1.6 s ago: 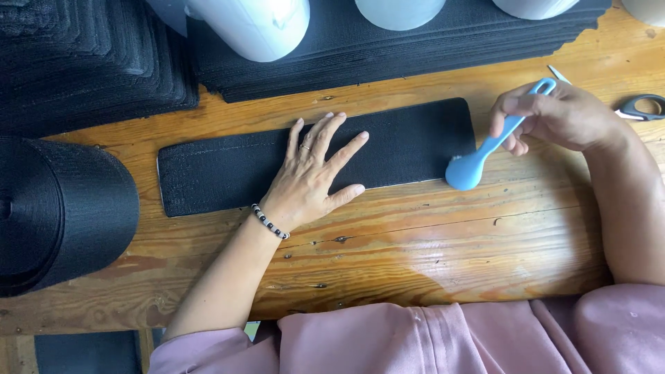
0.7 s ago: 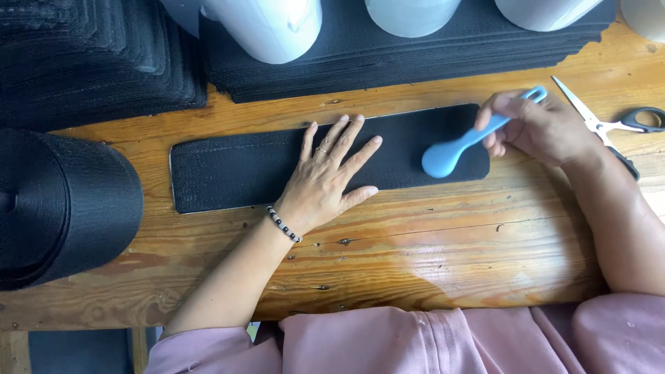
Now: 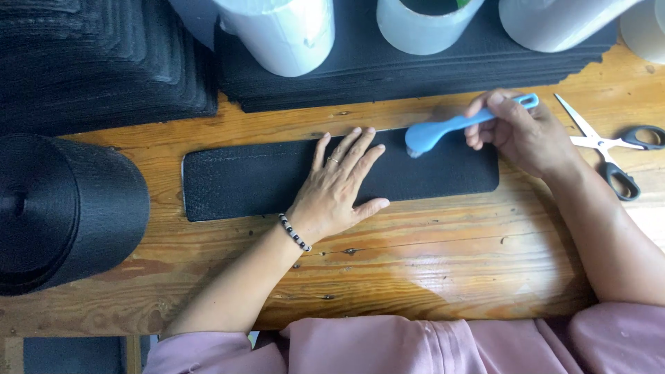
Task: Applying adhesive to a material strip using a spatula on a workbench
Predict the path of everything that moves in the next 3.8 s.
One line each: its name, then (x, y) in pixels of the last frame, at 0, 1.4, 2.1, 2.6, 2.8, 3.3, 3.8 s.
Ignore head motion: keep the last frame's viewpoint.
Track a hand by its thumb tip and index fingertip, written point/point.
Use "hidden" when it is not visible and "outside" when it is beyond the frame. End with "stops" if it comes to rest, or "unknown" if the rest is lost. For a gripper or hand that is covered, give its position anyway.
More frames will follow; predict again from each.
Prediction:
light blue plastic brush: (463, 122) (452, 134) (448, 124) (446, 119) (440, 155) (448, 124) (454, 123)
black fabric strip: (341, 175) (350, 174) (362, 175) (367, 172) (367, 169) (366, 169) (362, 170)
left hand: (389, 203)/(381, 148) (374, 201)/(379, 147) (382, 205)/(384, 150) (378, 205)/(381, 147) (380, 204)/(373, 144) (379, 203)/(372, 144) (373, 204)/(365, 145)
right hand: (491, 97)/(468, 116) (477, 115)/(456, 130) (474, 101)/(454, 120) (473, 96)/(451, 114) (454, 129)/(438, 153) (469, 101)/(444, 120) (474, 102)/(449, 120)

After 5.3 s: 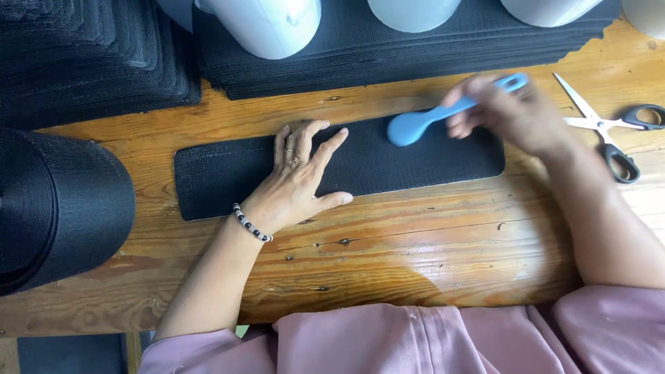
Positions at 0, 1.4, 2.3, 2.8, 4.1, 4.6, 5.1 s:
light blue plastic brush: (451, 109) (426, 140) (426, 110) (423, 128) (425, 104) (419, 116) (416, 136)
black fabric strip: (341, 160) (371, 157) (374, 156) (379, 152) (392, 151) (396, 149) (399, 150)
left hand: (349, 197)/(345, 132) (388, 198)/(366, 122) (366, 195)/(366, 122) (368, 193)/(365, 122) (364, 192)/(365, 124) (370, 192)/(360, 119) (375, 194)/(366, 119)
right hand: (470, 86)/(446, 104) (443, 117)/(425, 138) (451, 98)/(427, 104) (441, 109)/(421, 124) (450, 98)/(429, 102) (442, 107)/(421, 114) (435, 117)/(418, 134)

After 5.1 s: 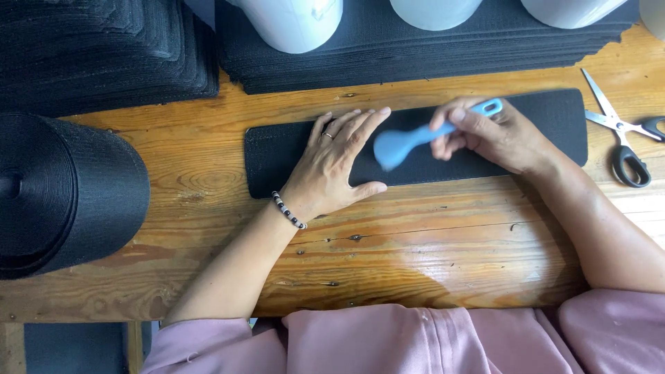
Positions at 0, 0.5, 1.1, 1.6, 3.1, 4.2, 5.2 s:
light blue plastic brush: (432, 132) (431, 136) (430, 104) (424, 115) (437, 107) (423, 116) (419, 102)
black fabric strip: (415, 145) (417, 147) (415, 145) (418, 144) (432, 142) (438, 138) (439, 138)
left hand: (388, 189)/(383, 113) (390, 191)/(383, 114) (390, 192)/(383, 108) (392, 194)/(384, 105) (346, 189)/(344, 138) (351, 187)/(351, 133) (351, 187)/(352, 131)
right hand: (453, 114)/(434, 130) (450, 111)/(430, 133) (452, 88)/(431, 95) (441, 98)/(420, 109) (459, 82)/(437, 101) (444, 93)/(422, 106) (442, 89)/(421, 94)

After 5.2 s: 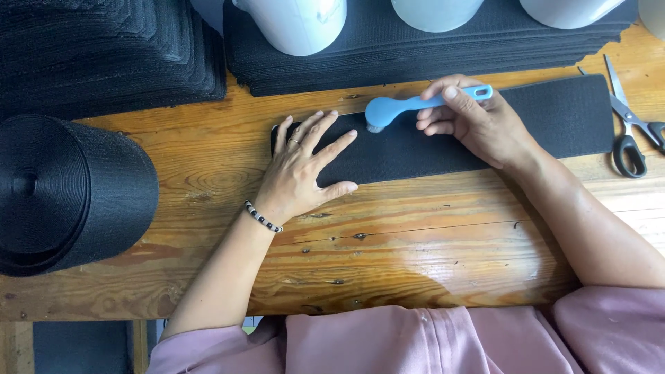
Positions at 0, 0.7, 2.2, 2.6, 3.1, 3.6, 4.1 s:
light blue plastic brush: (422, 103) (413, 103) (395, 129) (393, 107) (392, 108) (392, 139) (389, 124)
left hand: (356, 186)/(357, 132) (356, 187)/(357, 133) (360, 191)/(336, 104) (361, 193)/(335, 106) (359, 198)/(338, 107) (332, 186)/(320, 105) (334, 186)/(319, 104)
right hand: (444, 90)/(424, 95) (435, 86)/(415, 93) (412, 115)/(394, 125) (411, 99)/(392, 103) (410, 101)/(393, 104) (405, 122)/(389, 133) (404, 113)/(387, 121)

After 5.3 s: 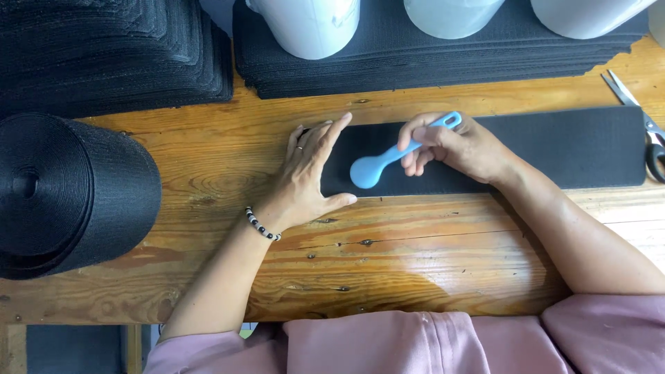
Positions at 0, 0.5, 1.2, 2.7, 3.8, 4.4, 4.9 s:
light blue plastic brush: (401, 151) (399, 161) (393, 140) (380, 159) (371, 124) (358, 147) (357, 143)
black-handled scissors: (648, 124) (654, 122) (655, 122) (654, 122) (618, 87) stops
left hand: (356, 201)/(347, 114) (362, 198)/(351, 113) (368, 204)/(349, 113) (368, 207)/(347, 111) (337, 197)/(323, 105) (337, 198)/(325, 106) (342, 202)/(323, 104)
right hand: (414, 132)/(397, 143) (410, 145)/(395, 157) (408, 130)/(391, 133) (389, 143)/(376, 153) (385, 119)/(368, 120) (368, 143)/(353, 143) (367, 143)/(352, 136)

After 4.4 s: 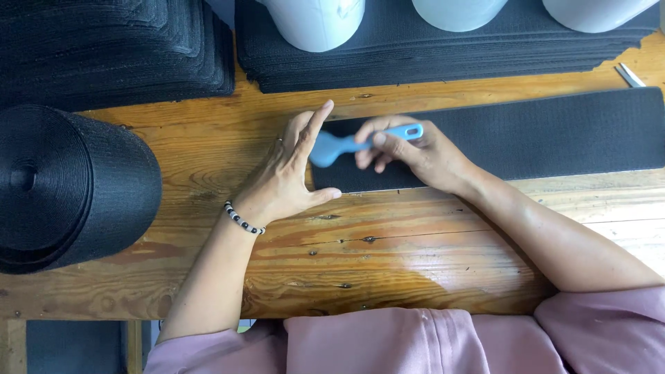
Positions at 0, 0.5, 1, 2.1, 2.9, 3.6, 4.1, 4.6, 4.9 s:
light blue plastic brush: (363, 141) (361, 137) (356, 151) (363, 131) (359, 165) (383, 123) (380, 113) (365, 130) (368, 131)
right hand: (373, 138)/(357, 138) (372, 138)/(356, 130) (366, 151)/(348, 144) (377, 127)/(360, 125) (371, 154)/(356, 162) (398, 111)/(382, 115) (397, 104)/(376, 107) (377, 130)/(359, 126) (379, 128)/(361, 128)

